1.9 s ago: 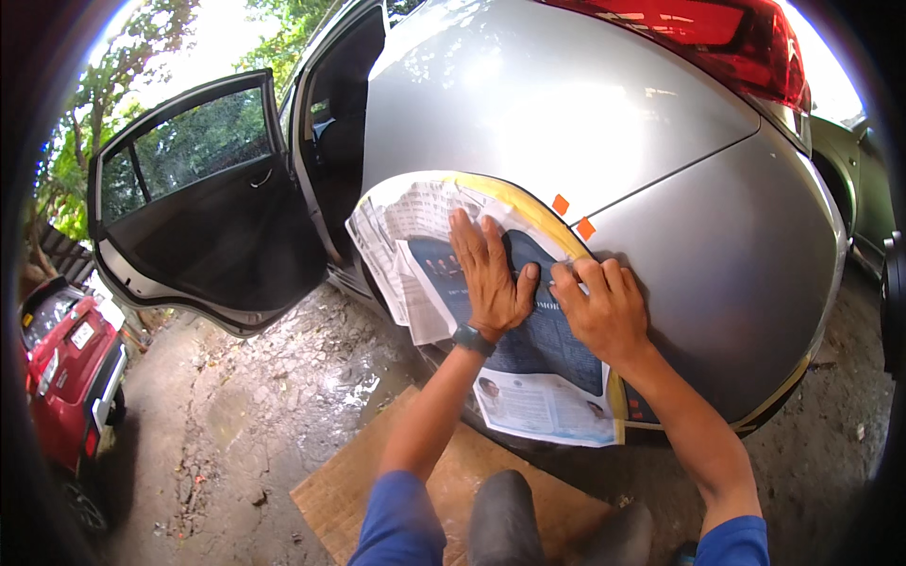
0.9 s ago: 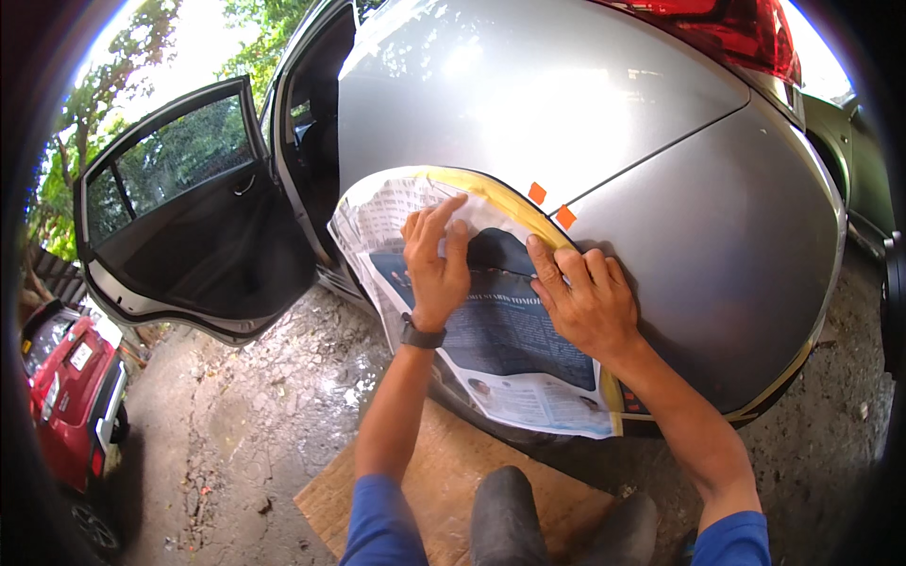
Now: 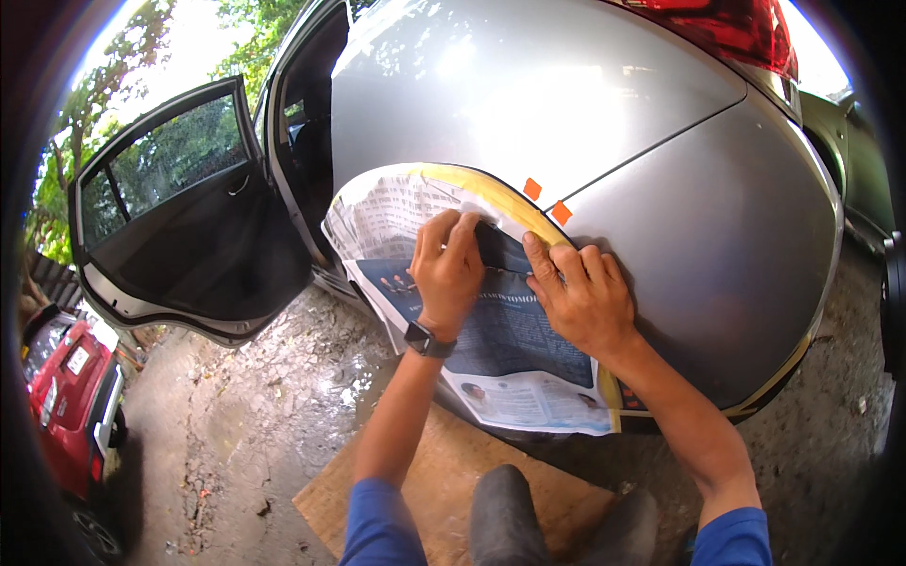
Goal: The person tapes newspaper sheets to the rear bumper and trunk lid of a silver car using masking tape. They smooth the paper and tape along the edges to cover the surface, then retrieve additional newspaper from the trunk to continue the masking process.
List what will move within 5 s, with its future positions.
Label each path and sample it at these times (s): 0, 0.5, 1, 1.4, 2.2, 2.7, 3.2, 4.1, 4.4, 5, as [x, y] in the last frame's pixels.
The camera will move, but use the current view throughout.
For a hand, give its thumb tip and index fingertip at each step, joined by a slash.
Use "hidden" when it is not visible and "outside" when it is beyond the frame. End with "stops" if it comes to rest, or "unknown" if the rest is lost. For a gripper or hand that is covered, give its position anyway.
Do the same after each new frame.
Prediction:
newspaper sheet with large blue advert: [503, 318] [503, 312] [475, 309] [481, 304] [509, 312] [433, 279] [467, 316] [465, 307] [452, 298] [438, 294]
yellow masking tape roll: hidden hidden hidden hidden hidden outside outside [485, 2] [462, 127] [505, 275]
left hand: [468, 226]/[472, 213] [481, 227]/[463, 180] [446, 205]/[427, 165] [386, 192]/[363, 166] [409, 201]/[372, 198] [462, 276]/[421, 260] [478, 272]/[464, 287] [467, 272]/[475, 283] [457, 275]/[469, 278] [425, 243]/[436, 253]
right hand: [539, 278]/[530, 234] [541, 280]/[531, 235] [491, 299]/[464, 234] [465, 272]/[440, 208] [460, 251]/[426, 208] [471, 286]/[449, 245] [486, 76]/[488, 86] outside [434, 72]/[455, 87] [469, 243]/[486, 254]

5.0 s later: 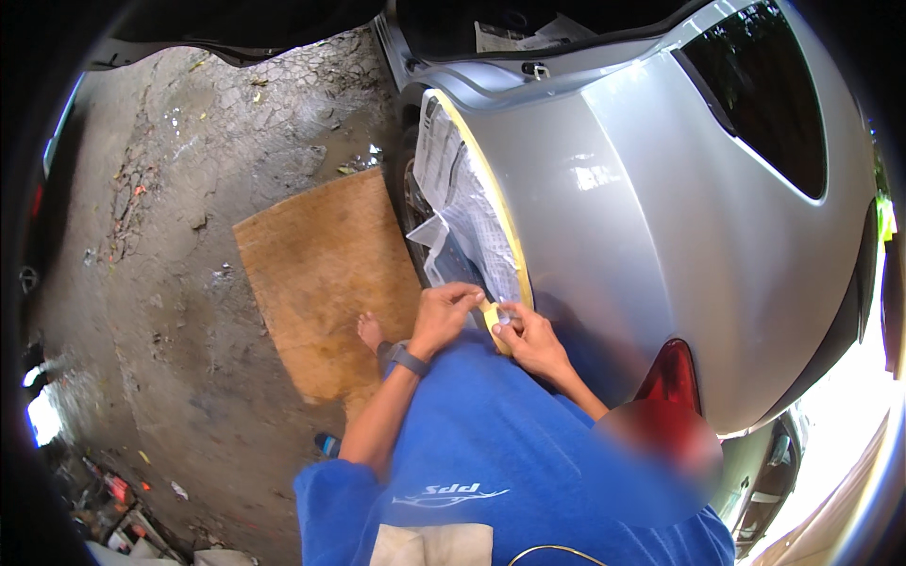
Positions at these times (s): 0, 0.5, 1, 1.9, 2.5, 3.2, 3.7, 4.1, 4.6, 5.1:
yellow masking tape roll: [497, 328] [505, 342] [521, 351] [523, 324] [492, 311] [463, 367] [586, 354] [550, 364] [480, 337] [480, 320]
left hand: [483, 294]/[483, 292] [479, 303]/[479, 300] [503, 289]/[506, 283] [528, 291]/[521, 281] [515, 282]/[504, 269] [511, 299]/[497, 270] [507, 304]/[495, 271] [488, 264]/[472, 240] [477, 233]/[459, 201] [444, 250]/[441, 225]
right hand: [497, 325]/[501, 309] [501, 335]/[497, 335] [512, 313]/[519, 321] [515, 295]/[530, 297] [485, 291]/[494, 284] [471, 359]/[475, 359] [630, 325]/[622, 320] [594, 365]/[550, 319] [471, 358]/[491, 295] [465, 336]/[488, 307]

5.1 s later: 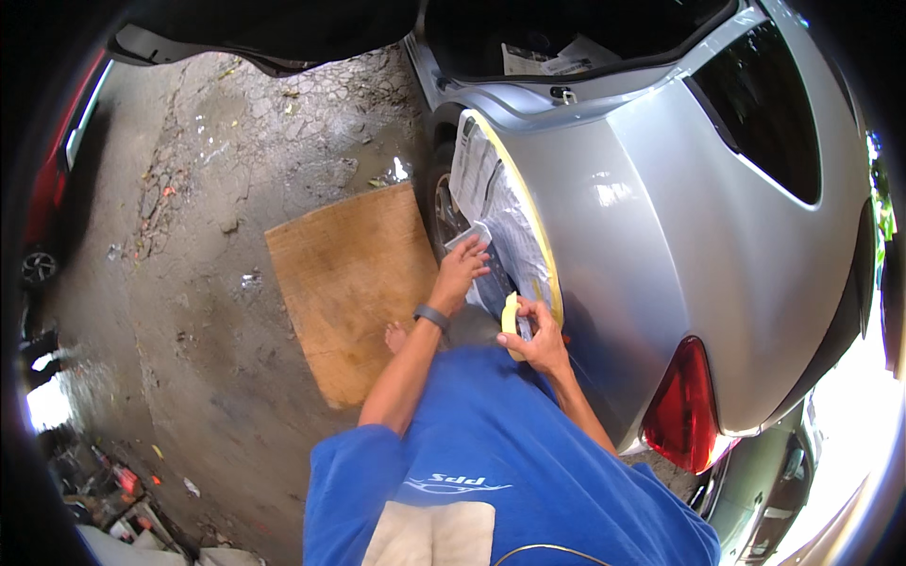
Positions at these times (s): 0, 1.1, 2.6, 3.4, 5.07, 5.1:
newspaper sheet with large blue advert: [498, 272] [489, 261] [494, 273] [488, 267] [511, 310] [511, 310]
yellow masking tape roll: [512, 325] [507, 327] [544, 292] [526, 309] [533, 448] [529, 446]
left hand: [479, 260]/[476, 237] [437, 289]/[437, 287] [521, 230]/[519, 237] [547, 267]/[538, 241] [504, 422]/[504, 402] [506, 443]/[509, 420]
right hand: [499, 338]/[520, 313] [495, 320]/[494, 303] [533, 255]/[541, 264] [507, 282]/[514, 279] [521, 462]/[538, 425] [514, 460]/[532, 423]

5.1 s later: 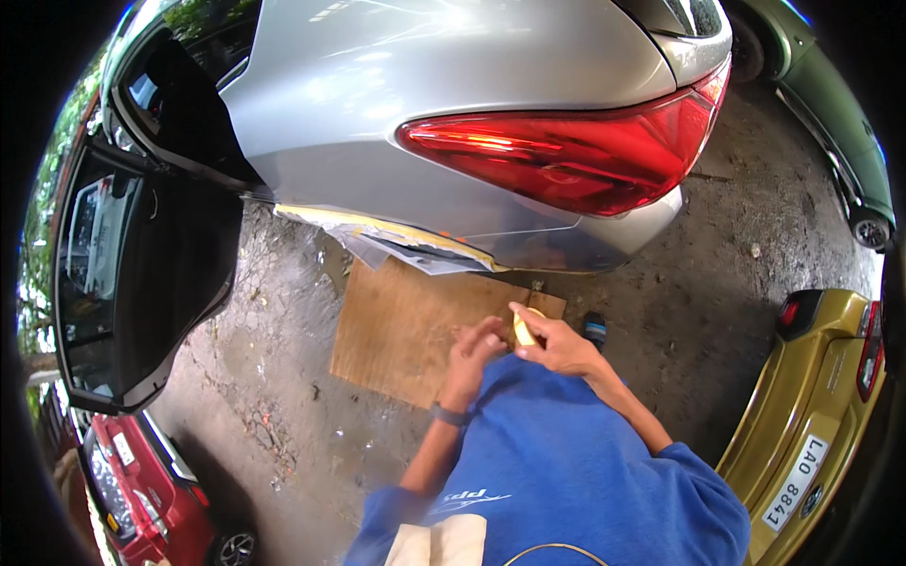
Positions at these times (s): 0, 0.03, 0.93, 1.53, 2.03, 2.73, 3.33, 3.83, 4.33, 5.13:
yellow masking tape roll: [527, 328] [524, 330] [468, 393] [420, 473] hidden hidden [549, 514] [546, 497] [514, 481] [500, 511]
left hand: [488, 331]/[485, 313] [504, 346]/[498, 324] [436, 390]/[445, 388] [399, 462]/[403, 461] [551, 517]/[551, 521] [559, 494]/[558, 494] [562, 512]/[556, 510] [559, 488]/[554, 484] [513, 482]/[507, 478] [485, 511]/[481, 506]
right hand: [523, 351]/[514, 306] [517, 356]/[506, 309] [467, 421]/[447, 395] [523, 456]/[521, 429] [666, 313]/[646, 289] [607, 380]/[602, 379] [609, 347]/[613, 349] [597, 370]/[602, 371] [604, 373]/[598, 371] [544, 420]/[531, 407]

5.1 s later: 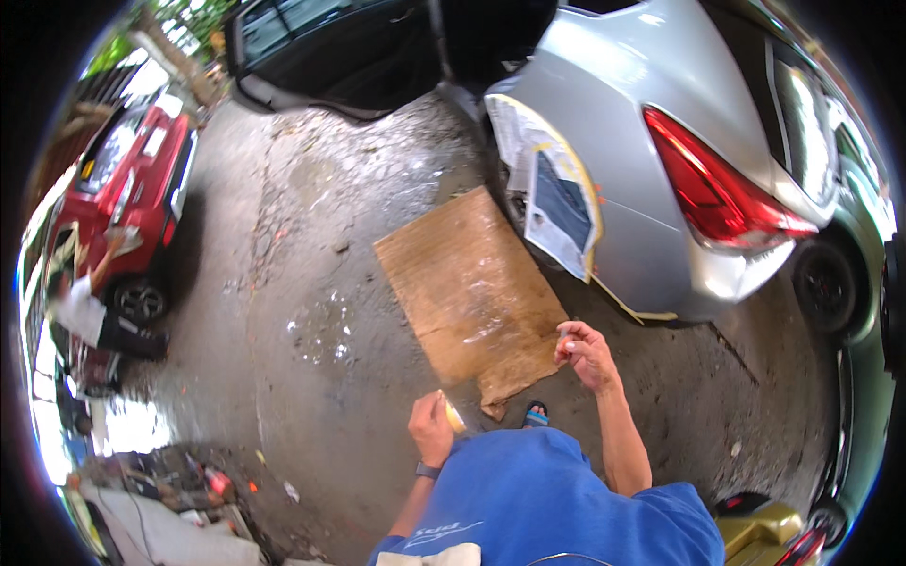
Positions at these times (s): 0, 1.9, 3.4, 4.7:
yellow masking tape roll: [450, 415] outside hidden outside
black-and-white newspaper sheet with bold headline: hidden outside [550, 27] outside
left hand: [439, 402]/[439, 396] [448, 109]/[450, 114] [575, 19]/[575, 17] outside
right hand: [569, 347]/[565, 333] outside outside outside

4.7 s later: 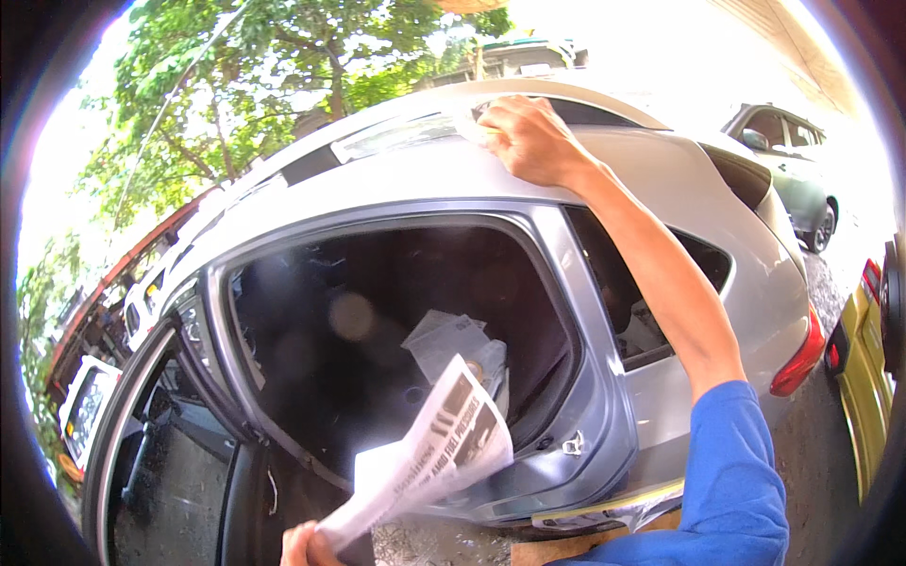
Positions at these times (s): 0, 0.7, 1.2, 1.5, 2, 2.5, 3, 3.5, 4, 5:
black-and-white newspaper sheet with bold headline: [432, 446] [468, 515] [520, 509] [541, 489] [519, 500] [479, 487] [457, 537] [464, 528] [392, 530] [454, 488]
left hand: [315, 534]/[310, 523] outside outside/[385, 560] [401, 557]/[400, 551] [404, 556]/[403, 552] [505, 509]/[503, 492] [538, 555]/[505, 526] [404, 532]/[399, 518] outside/[374, 548] [420, 540]/[443, 527]
right hand: [487, 138]/[487, 128] [512, 108]/[504, 90] [591, 118]/[585, 113] [593, 117]/[587, 115] [594, 116]/[593, 106] [535, 526]/[498, 487] [551, 492]/[529, 492] [455, 423]/[453, 422] [413, 504]/[411, 486] [430, 529]/[414, 501]

